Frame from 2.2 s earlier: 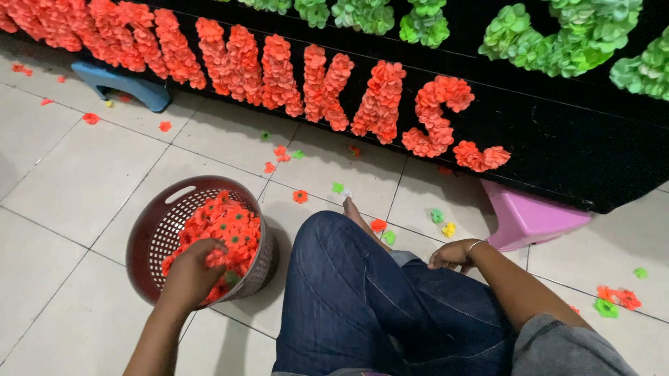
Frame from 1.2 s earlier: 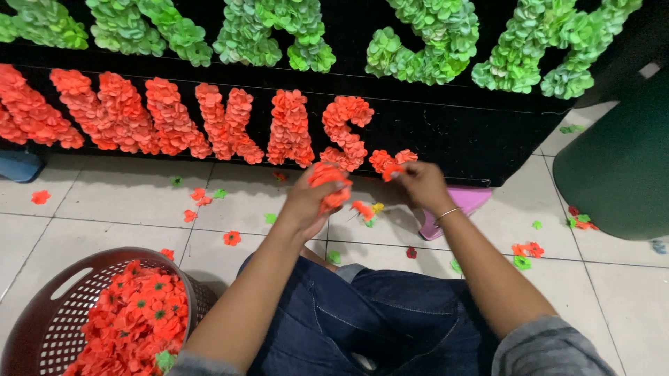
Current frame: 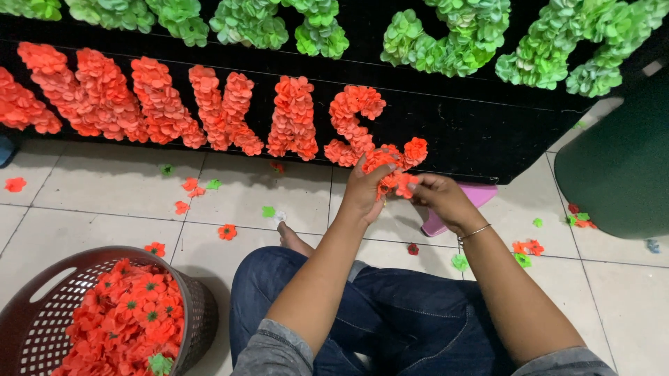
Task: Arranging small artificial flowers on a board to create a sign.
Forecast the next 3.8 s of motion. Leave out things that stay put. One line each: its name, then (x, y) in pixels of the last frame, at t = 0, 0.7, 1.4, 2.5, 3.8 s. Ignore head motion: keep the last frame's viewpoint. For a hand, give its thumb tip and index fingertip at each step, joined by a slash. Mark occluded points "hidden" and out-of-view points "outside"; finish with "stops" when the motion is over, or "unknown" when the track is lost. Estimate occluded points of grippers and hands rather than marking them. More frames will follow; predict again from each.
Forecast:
red artificial flower: (405, 185) (414, 145) hidden hidden hidden
red artificial flower: hidden hidden (423, 136) (405, 136) hidden
left hand: (397, 165)/(387, 151) (386, 170)/(375, 165) (387, 159)/(379, 159) (394, 169)/(376, 150) (388, 166)/(381, 155)
right hand: (407, 185)/(406, 186) (421, 140)/(417, 138) (427, 132)/(431, 128) (406, 132)/(419, 143) (414, 133)/(418, 133)

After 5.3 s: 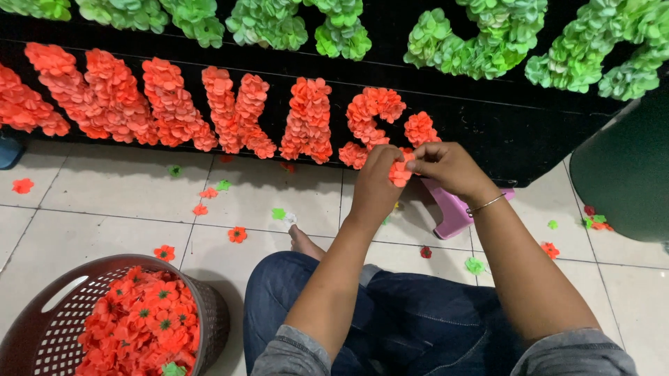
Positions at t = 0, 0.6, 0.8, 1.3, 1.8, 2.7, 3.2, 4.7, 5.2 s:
bunch of red flowers: (400, 167) (385, 179) (384, 176) (396, 167) (384, 160) (400, 158) (398, 153) (408, 160) (415, 161)
red artificial flower: (400, 173) (422, 118) (422, 117) (422, 117) (422, 117) hidden hidden hidden hidden
red artificial flower: hidden hidden hidden (413, 173) (449, 118) hidden hidden hidden hidden
red artificial flower: hidden hidden hidden hidden hidden (445, 129) (438, 109) hidden hidden
left hand: (410, 167)/(402, 160) (381, 150)/(379, 153) (374, 146)/(376, 150) (411, 167)/(402, 155) (395, 149)/(388, 144) (412, 157)/(403, 153) (408, 150)/(406, 131) (412, 163)/(418, 136) (429, 164)/(428, 147)
right hand: (405, 165)/(404, 163) (428, 122)/(431, 123) (422, 136)/(428, 143) (417, 172)/(417, 166) (443, 125)/(451, 108) (445, 126)/(449, 128) (439, 115)/(447, 114) (451, 108)/(462, 111) (469, 127)/(471, 126)

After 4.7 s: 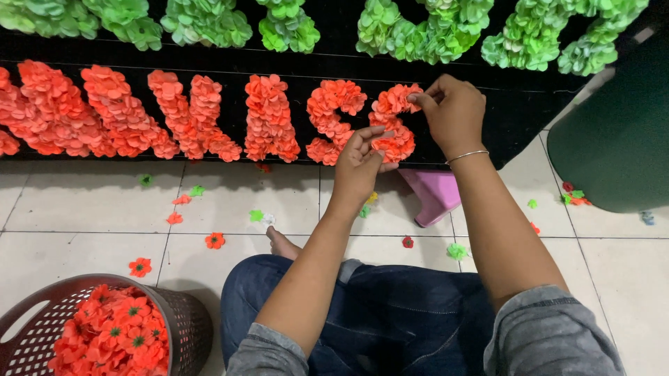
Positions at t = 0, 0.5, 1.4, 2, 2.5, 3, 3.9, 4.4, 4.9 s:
bunch of red flowers: hidden hidden hidden hidden outside (405, 233) (397, 188) (400, 187) (412, 197)
red artificial flower: hidden (432, 119) (419, 106) (419, 106) (419, 106) hidden hidden hidden hidden
red artificial flower: hidden hidden hidden hidden hidden (431, 227) (431, 156) stops
left hand: (378, 155)/(382, 127) (394, 156)/(392, 139) outside/(148, 370) outside outside (413, 228)/(420, 215) (403, 170)/(402, 165) (403, 170)/(404, 164) (417, 199)/(423, 180)
right hand: (416, 96)/(427, 98) (435, 114)/(437, 113) (396, 160)/(435, 114) (394, 218)/(393, 190) (389, 234)/(381, 213) (422, 249)/(414, 207) (436, 159)/(433, 155) (430, 187)/(426, 171) (441, 171)/(439, 164)

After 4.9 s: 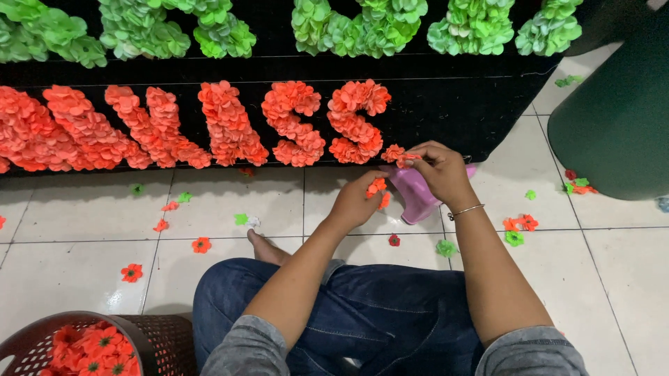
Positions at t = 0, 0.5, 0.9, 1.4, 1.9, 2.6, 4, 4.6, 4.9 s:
red artificial flower: (406, 159) (395, 144) (398, 143) hidden hidden hidden hidden hidden hidden
red artificial flower: hidden hidden (402, 183) (401, 140) (401, 137) hidden hidden hidden hidden
red artificial flower: hidden hidden hidden hidden (424, 129) (410, 129) hidden hidden hidden
red artificial flower: hidden hidden hidden hidden hidden hidden hidden (380, 158) (427, 118)
left hand: (383, 193)/(389, 173) (391, 173)/(390, 157) (398, 200)/(395, 156) (393, 178)/(385, 162) (391, 167)/(384, 148) (392, 172)/(382, 147) (380, 157)/(378, 152) (378, 167)/(371, 148) (378, 161)/(374, 151)
right hand: (406, 163)/(403, 156) (400, 144)/(404, 143) (397, 182)/(400, 179) (403, 134)/(406, 132) (424, 131)/(432, 133) (414, 133)/(417, 134) (419, 135)/(418, 134) (413, 133)/(420, 134) (425, 120)/(427, 118)

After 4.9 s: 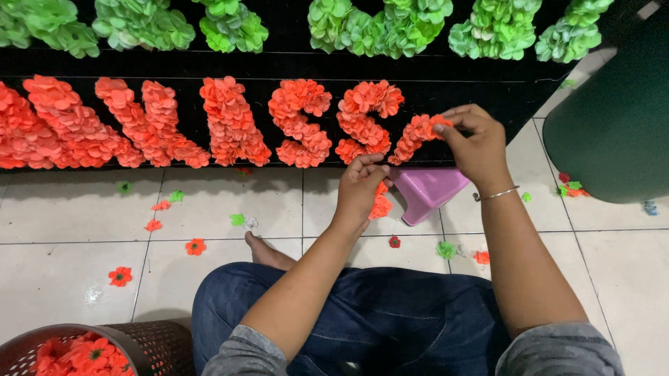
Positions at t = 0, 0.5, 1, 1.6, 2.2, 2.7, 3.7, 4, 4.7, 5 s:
bunch of red flowers: (379, 202) (378, 195) (379, 189) (387, 200) (384, 187) hidden hidden hidden hidden hidden
brown plastic basket: (90, 353) (90, 353) (90, 353) (90, 353) (90, 353) (90, 353) (90, 353) (90, 353) (90, 353) outside
red artificial flower: (439, 125) (428, 114) hidden hidden hidden hidden hidden hidden hidden hidden
red artificial flower: hidden hidden hidden (430, 135) (437, 94) (437, 94) hidden hidden hidden hidden
red artificial flower: hidden hidden hidden hidden hidden (464, 109) (449, 94) stops
left hand: (386, 168)/(382, 157) (376, 158)/(371, 153) (389, 167)/(387, 167) (389, 163)/(406, 169) (385, 161)/(391, 164) (406, 174)/(403, 168) (379, 277)/(382, 269) outside outside outside
right hand: (436, 127)/(438, 125) (392, 194)/(396, 177) (435, 110)/(440, 107) (431, 137)/(436, 139) (435, 95)/(450, 90) (459, 113)/(471, 115) (447, 94)/(449, 104) (446, 97)/(450, 103) (410, 220)/(403, 213) (412, 226)/(404, 219)

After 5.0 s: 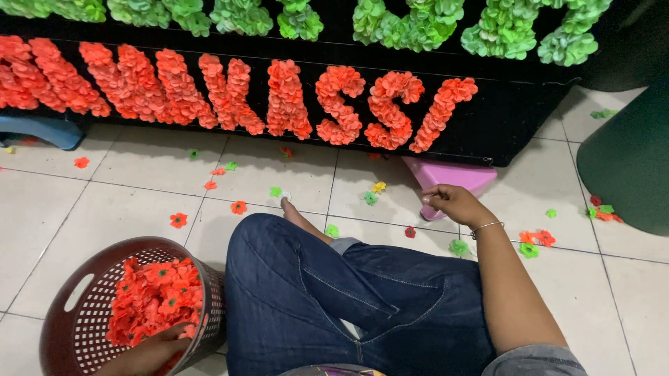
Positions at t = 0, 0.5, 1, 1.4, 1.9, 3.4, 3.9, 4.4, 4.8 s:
bunch of red flowers: (188, 331) (193, 318) (370, 178) (426, 166) (424, 181) (426, 180) (423, 177) (419, 181) (415, 175)
brown plastic basket: (133, 309) (192, 244) stops
red artificial flower: hidden hidden (405, 188) (466, 156) (463, 149) (447, 141) stops
left hand: (195, 331)/(196, 324) (200, 323)/(193, 303) (391, 185)/(387, 165) (445, 163)/(440, 157) (431, 180)/(435, 168) (430, 175)/(445, 158) (429, 172)/(441, 162) (427, 173)/(427, 166) (425, 160)/(422, 161)
right hand: (426, 199)/(420, 194) (422, 202)/(418, 198) (413, 213)/(408, 177) (456, 164)/(463, 155) (460, 150)/(462, 152) (455, 131)/(457, 128) (446, 163)/(446, 151) (463, 131)/(466, 132) (453, 140)/(457, 138)

